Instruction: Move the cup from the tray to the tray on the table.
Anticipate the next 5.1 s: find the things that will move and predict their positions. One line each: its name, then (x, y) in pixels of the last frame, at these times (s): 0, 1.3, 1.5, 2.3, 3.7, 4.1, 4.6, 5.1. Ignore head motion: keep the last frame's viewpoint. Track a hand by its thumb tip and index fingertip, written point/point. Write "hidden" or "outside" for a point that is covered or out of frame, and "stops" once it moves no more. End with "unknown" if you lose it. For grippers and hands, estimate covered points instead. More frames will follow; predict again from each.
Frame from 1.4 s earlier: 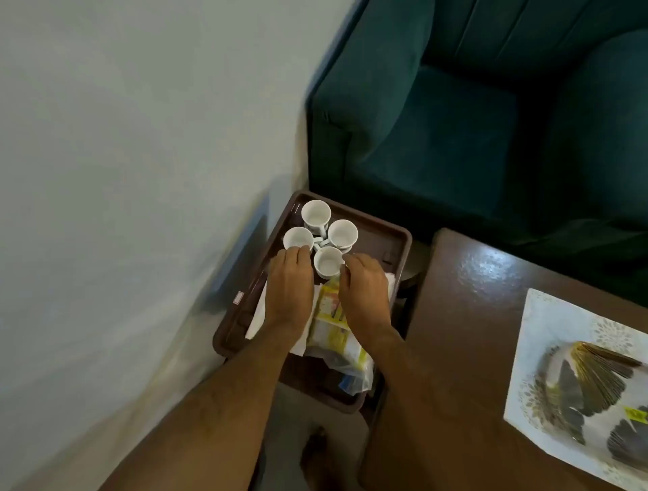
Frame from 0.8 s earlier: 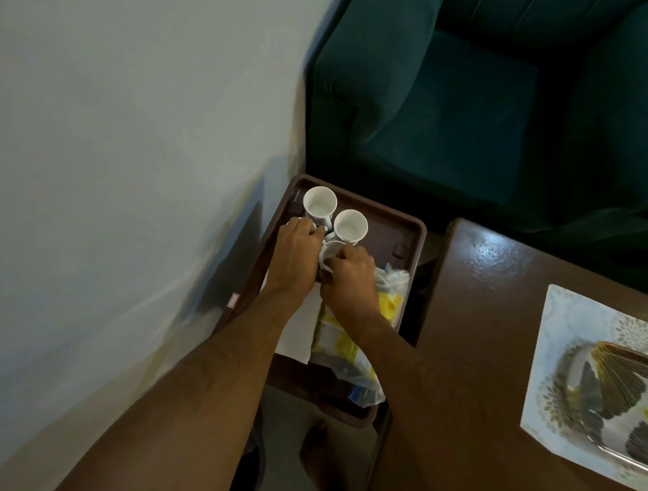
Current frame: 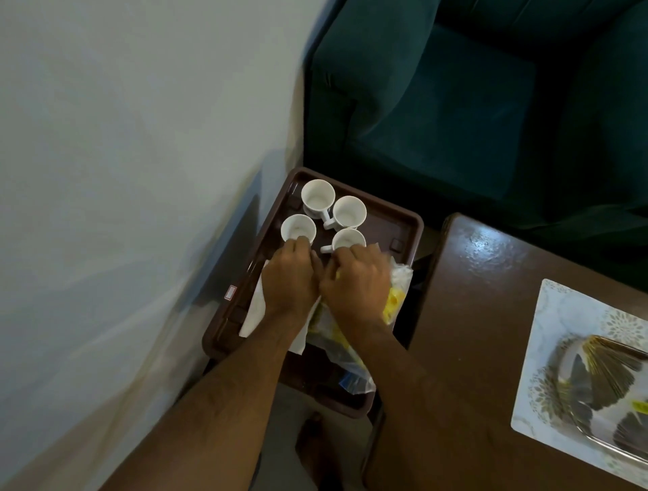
white ceramic cup: (298, 229) (298, 228) (299, 230) (440, 280) (639, 418) (639, 422) stops
white ceramic cup: (348, 242) (353, 243) (351, 241) (506, 292) outside outside outside outside
left hand: (312, 252)/(305, 249) (302, 246)/(306, 257) (300, 248)/(305, 257) (448, 307)/(448, 328) outside outside outside outside
right hand: (338, 259)/(338, 269) (336, 254)/(328, 257) (334, 257)/(326, 258) (492, 313)/(482, 325) outside outside outside outside

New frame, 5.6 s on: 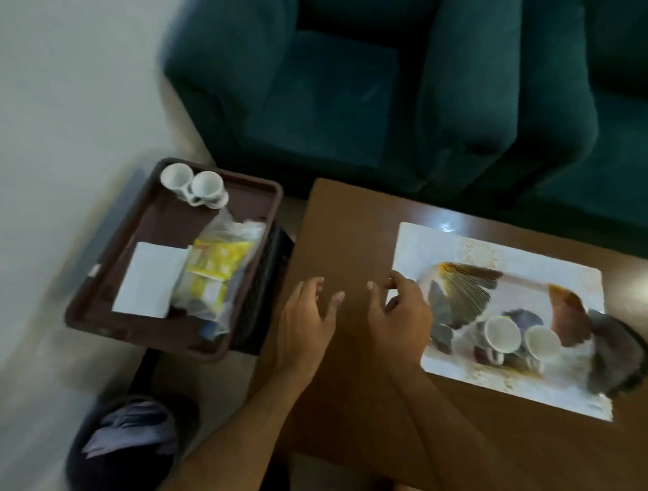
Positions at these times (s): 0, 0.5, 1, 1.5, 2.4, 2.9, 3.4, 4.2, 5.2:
white ceramic cup: (177, 178) (177, 178) (174, 176) (172, 179) (202, 167) (350, 211) (491, 261) (503, 281) (501, 297)
white ceramic cup: (208, 187) (208, 187) (215, 188) (220, 186) (251, 175) (387, 213) (520, 264) (525, 287) (517, 291)
left hand: (341, 289)/(322, 275) (184, 206)/(178, 206) (180, 183)/(182, 201) (169, 192)/(176, 202) (202, 186)/(209, 198) (349, 231)/(354, 249) (486, 280)/(484, 292) (491, 296)/(485, 300) (474, 286)/(487, 277)
right hand: (372, 283)/(388, 274) (214, 206)/(229, 203) (192, 201)/(200, 216) (193, 197)/(206, 211) (235, 193)/(229, 209) (381, 229)/(374, 245) (525, 283)/(519, 301) (544, 307)/(543, 316) (557, 308)/(552, 298)

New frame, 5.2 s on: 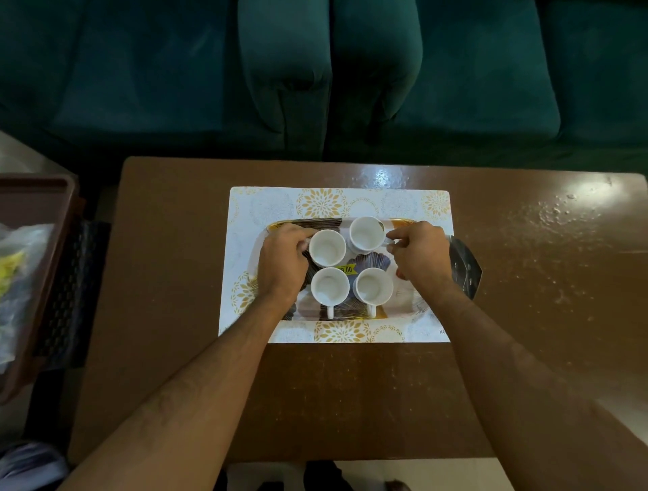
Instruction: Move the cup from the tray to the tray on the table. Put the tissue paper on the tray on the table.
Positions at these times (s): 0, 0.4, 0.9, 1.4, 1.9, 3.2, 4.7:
left hand: (298, 242)/(313, 230) (305, 228)/(318, 214) (317, 232)/(318, 229) (322, 226)/(319, 220) (322, 224)/(320, 218) (287, 217)/(278, 200) outside
right hand: (392, 244)/(389, 234) (399, 231)/(387, 214) (378, 230)/(383, 227) (385, 232)/(375, 214) (383, 232)/(375, 213) (324, 211)/(346, 181) outside

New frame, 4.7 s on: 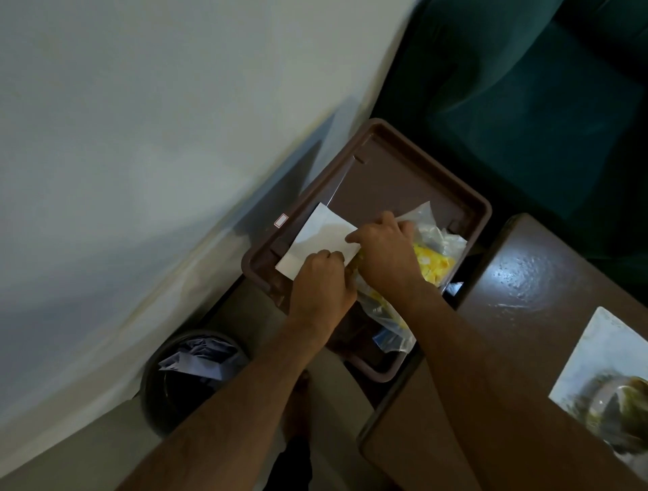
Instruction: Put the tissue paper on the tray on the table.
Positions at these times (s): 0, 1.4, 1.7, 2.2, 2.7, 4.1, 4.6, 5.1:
white tissue paper: (318, 239) (554, 279) outside outside outside outside outside outside
left hand: (350, 267)/(340, 262) (503, 231)/(496, 224) (629, 303)/(617, 287) outside outside outside outside outside
right hand: (368, 253)/(350, 235) (560, 263)/(561, 264) outside outside outside outside outside outside

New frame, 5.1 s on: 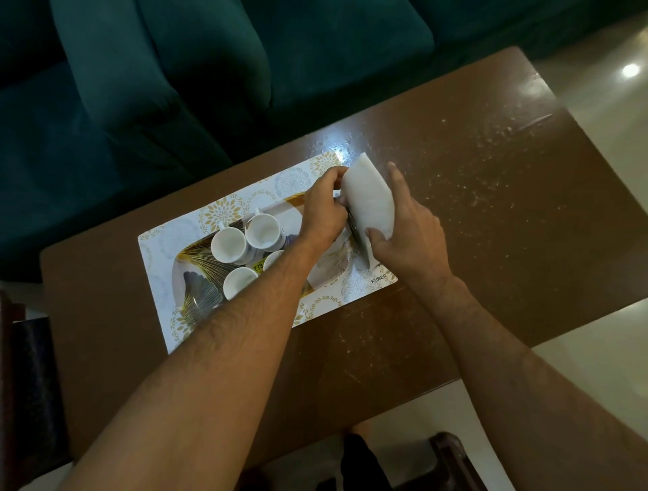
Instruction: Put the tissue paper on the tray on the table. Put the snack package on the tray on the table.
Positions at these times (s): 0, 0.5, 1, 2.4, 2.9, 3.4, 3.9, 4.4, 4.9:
white tissue paper: (369, 199) (361, 199) (364, 195) (366, 207) (373, 220) hidden hidden hidden hidden
clear zip bag with blue seal: outside outside outside outside outside outside outside (11, 392) outside
yellow snack packets: outside outside outside outside outside outside outside (2, 393) outside
left hand: (341, 197)/(348, 173) (338, 197)/(342, 190) (332, 202)/(338, 176) (333, 197)/(328, 175) (260, 219)/(238, 185) (27, 321)/outside outside outside outside
right hand: (367, 228)/(395, 161) (368, 223)/(374, 186) (362, 216)/(380, 193) (368, 209)/(406, 180) (273, 217)/(302, 172) (42, 315)/(63, 262) outside outside outside

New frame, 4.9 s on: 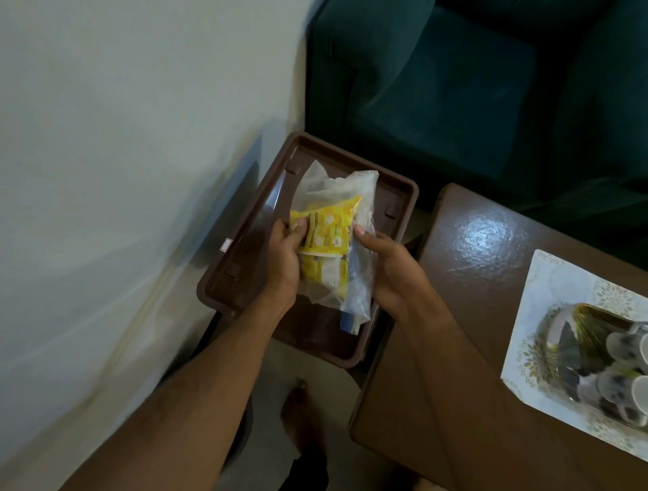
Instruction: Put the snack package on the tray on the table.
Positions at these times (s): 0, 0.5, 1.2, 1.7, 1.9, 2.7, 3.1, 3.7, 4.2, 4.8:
clear zip bag with blue seal: (334, 241) (332, 240) (327, 239) (350, 232) (345, 234) (335, 209) (342, 199) (336, 199) (355, 207) (401, 241)
yellow snack packets: (324, 241) (306, 238) (320, 245) (340, 250) (341, 248) (325, 240) (324, 247) (325, 246) (331, 245) (337, 243)
left hand: (303, 223)/(306, 227) (275, 210)/(270, 215) (298, 213)/(287, 209) (343, 216)/(352, 183) (336, 211)/(333, 167) (308, 185)/(303, 184) (304, 200)/(292, 191) (301, 194)/(283, 159) (348, 235)/(344, 210) (432, 267)/(410, 254)
right hand: (349, 235)/(348, 230) (383, 232)/(392, 225) (377, 250)/(384, 247) (354, 225)/(403, 178) (354, 221)/(377, 192) (361, 215)/(397, 181) (387, 202)/(412, 186) (343, 220)/(387, 168) (405, 214)/(397, 198) (423, 247)/(413, 229)

